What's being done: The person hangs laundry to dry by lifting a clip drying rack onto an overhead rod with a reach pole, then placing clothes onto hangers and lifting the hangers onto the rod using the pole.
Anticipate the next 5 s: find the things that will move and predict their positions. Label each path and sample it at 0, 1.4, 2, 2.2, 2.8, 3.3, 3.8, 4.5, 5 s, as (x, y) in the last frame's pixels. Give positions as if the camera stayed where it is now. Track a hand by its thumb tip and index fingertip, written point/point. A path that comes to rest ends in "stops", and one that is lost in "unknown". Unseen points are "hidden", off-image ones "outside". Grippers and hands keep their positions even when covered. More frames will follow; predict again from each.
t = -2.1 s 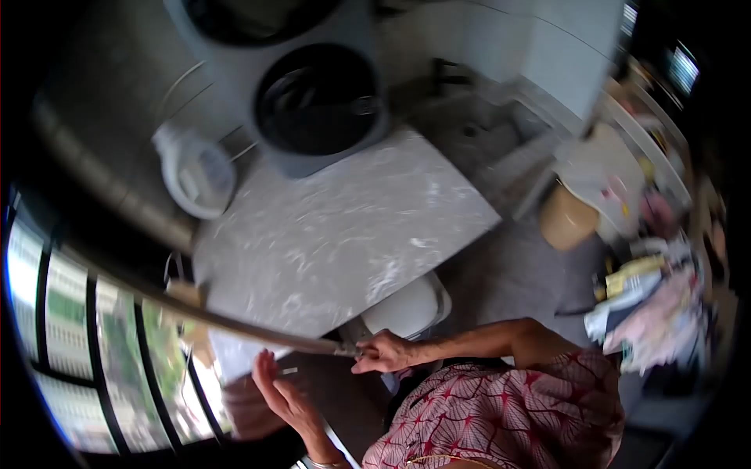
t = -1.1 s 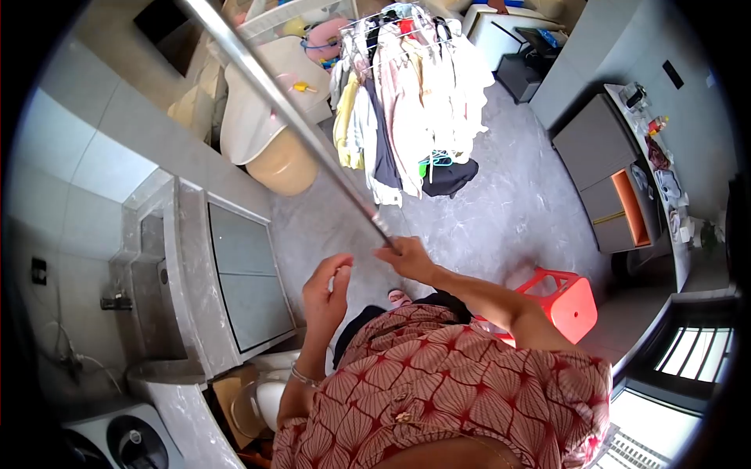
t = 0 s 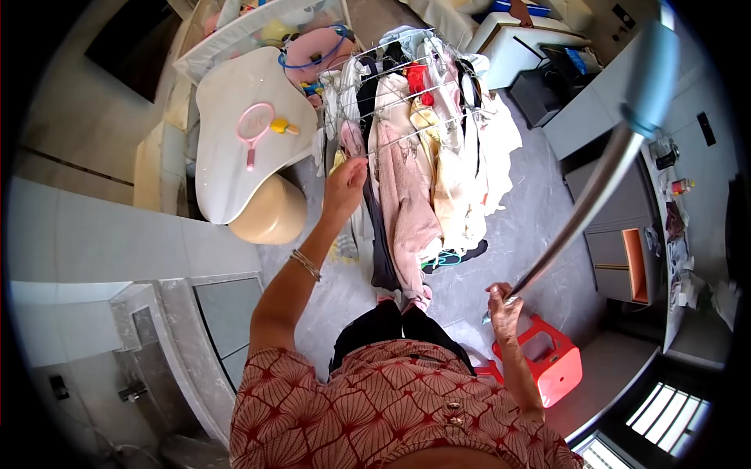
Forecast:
metal reach pole with blue fork: (583, 213) (533, 201) (532, 148) (532, 110) (490, 118) (479, 86) (513, 85) (518, 89) (500, 80)
metal clip drying rack with small clothes: (408, 117) (414, 121) (416, 117) (408, 124) (417, 165) (420, 176) (410, 165) (418, 162) (415, 161)
left hand: (361, 165)/(363, 159) (383, 58)/(388, 59) (403, 48)/(406, 57) (406, 37)/(409, 49) (454, 76)/(457, 86) (468, 121)/(468, 135) (409, 112)/(413, 102) (400, 114)/(402, 105) (387, 48)/(400, 35)
right hand: (491, 287)/(489, 293) (486, 274)/(486, 285) (487, 220)/(487, 229) (484, 169)/(486, 176) (486, 161)/(492, 144) (484, 161)/(482, 173) (474, 139)/(475, 153) (483, 136)/(483, 155) (472, 133)/(471, 150)

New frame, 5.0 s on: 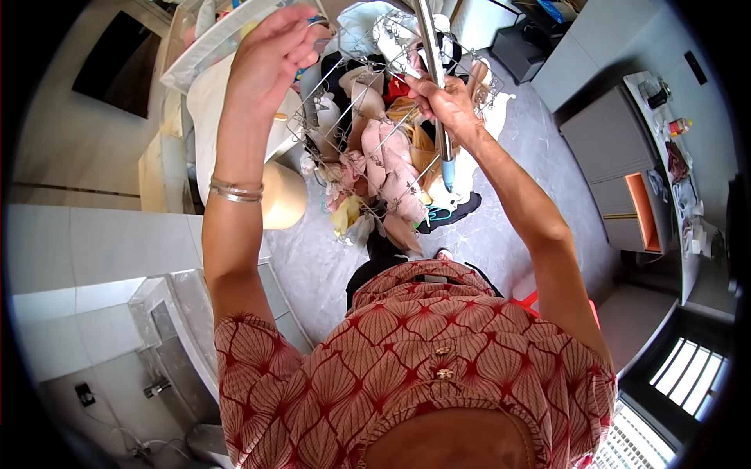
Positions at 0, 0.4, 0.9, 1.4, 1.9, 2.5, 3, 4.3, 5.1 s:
metal reach pole with blue fork: (426, 26) (460, 21) (629, 158) (664, 182) hidden hidden hidden hidden hidden
metal clip drying rack with small clothes: (387, 123) (385, 119) (429, 147) (529, 224) (652, 305) (710, 311) (719, 300) (708, 353) hidden
left hand: (299, 25)/(309, 12) outside unknown
right hand: (409, 78)/(414, 94) (448, 99)/(446, 105) (601, 139)/(583, 139) (714, 138)/(684, 116) unknown

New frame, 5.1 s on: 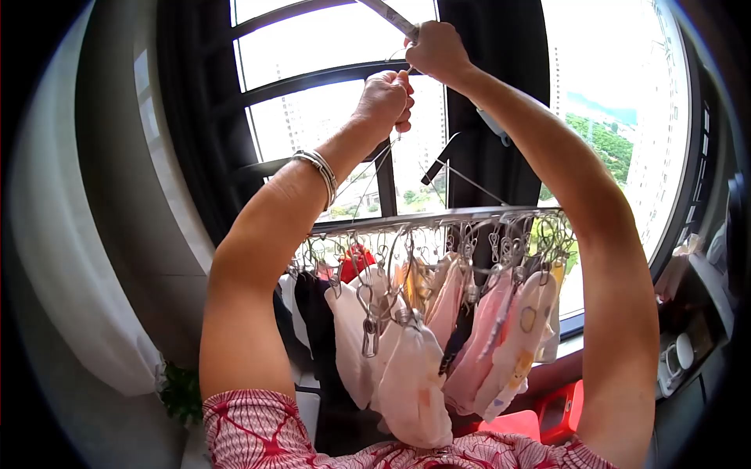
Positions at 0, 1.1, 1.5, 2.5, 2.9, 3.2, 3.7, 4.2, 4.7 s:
metal reach pole with blue fork: (378, 9) hidden hidden hidden outside hidden hidden hidden hidden

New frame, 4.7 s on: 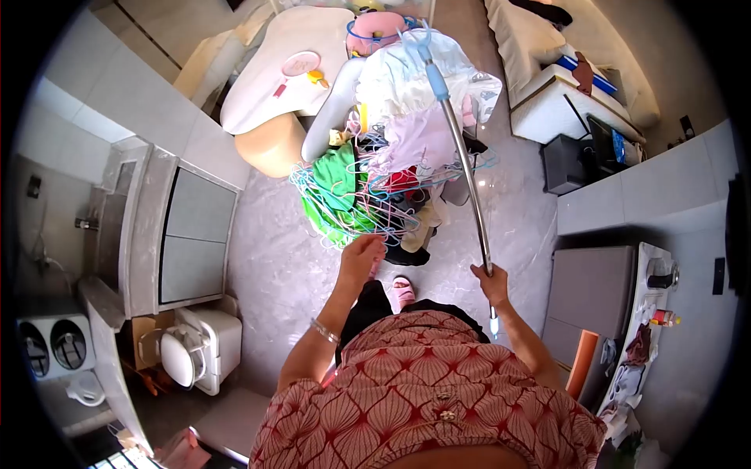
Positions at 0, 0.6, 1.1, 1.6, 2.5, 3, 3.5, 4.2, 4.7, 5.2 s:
metal reach pole with blue fork: (469, 182) (491, 210) (493, 239) (492, 215) (496, 236) (478, 225) (451, 179) (306, 120) (122, 152) (41, 178)
white patterned baby pants on a hanger: hidden (406, 89) (406, 89) (395, 109) (411, 117) (401, 88) (387, 39) (230, 7) (60, 80) hidden
pale blue garment: (422, 76) (422, 76) (429, 66) (409, 156) (405, 151) stops
left hand: (378, 241)/(383, 239) (370, 53)/(371, 59) (380, 81)/(385, 71) (351, 149)/(358, 149) (359, 138)/(359, 136) (355, 95)/(354, 98) (318, 54)/(320, 55) (126, 101)/(105, 95) (136, 187)/(140, 165) (35, 199)/(36, 182)
right hand: (474, 268)/(480, 277) (451, 297)/(452, 307) (448, 316)/(448, 326) (457, 296)/(460, 306) (457, 310)/(459, 320) (458, 302)/(463, 312) (449, 272)/(457, 281) (374, 228)/(388, 235) (245, 245)/(249, 227) (196, 294)/(199, 286)

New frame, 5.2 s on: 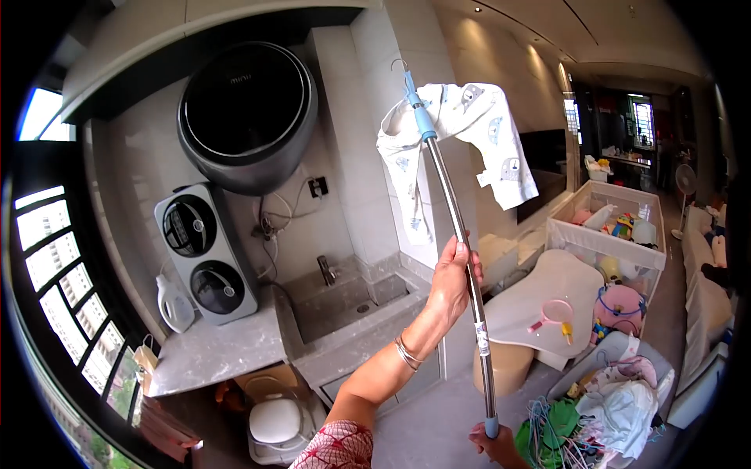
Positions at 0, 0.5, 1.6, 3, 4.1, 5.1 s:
metal reach pole with blue fork: (461, 234) (426, 136) (378, 47) (406, 74) (392, 71) (584, 328)
white patterned baby pants on a hanger: (452, 117) (393, 25) (363, 8) (371, 25) (354, 43) hidden
left hand: (462, 244)/(471, 235) (434, 211)/(446, 207) (394, 318)/(402, 321) (411, 351)/(417, 354) (411, 348)/(417, 351) (542, 395)/(543, 397)
right hand: (472, 437)/(475, 434) (472, 309)/(472, 297) (410, 129)/(426, 139) (449, 174)/(446, 172) (456, 153)/(457, 150) (548, 425)/(553, 424)

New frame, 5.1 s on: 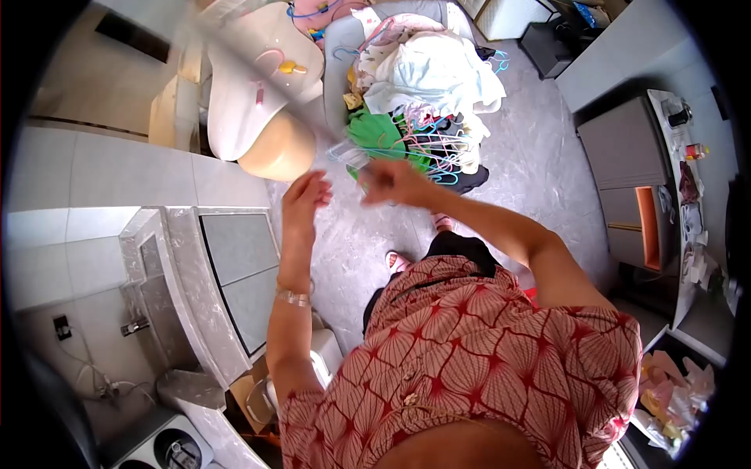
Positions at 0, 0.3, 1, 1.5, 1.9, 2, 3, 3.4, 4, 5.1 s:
metal reach pole with blue fork: (264, 82) (556, 51) (531, 119) (530, 122) (532, 138) (531, 140) (537, 136) (540, 146) (548, 145) (556, 146)
pale blue garment: (434, 76) (434, 76) (436, 70) (392, 63) (413, 82) (413, 82) (370, 71) (415, 43) stops
pale pink garment: hidden hidden hidden (436, 45) (436, 45) (436, 45) (436, 45) (436, 45) (425, 66) (398, 49)
left hand: (316, 179)/(322, 174) (403, 87)/(404, 85) (396, 50)/(392, 48) (343, 40)/(352, 40) (408, 78)/(398, 56) (437, 93)/(433, 62) (316, 55)/(315, 48) (410, 102)/(404, 97) (400, 86)/(397, 85) (373, 38)/(368, 39)
right hand: (362, 202)/(367, 189) (515, 125)/(519, 140) (535, 198)/(540, 211) (527, 198)/(532, 211) (525, 215)/(529, 228) stops

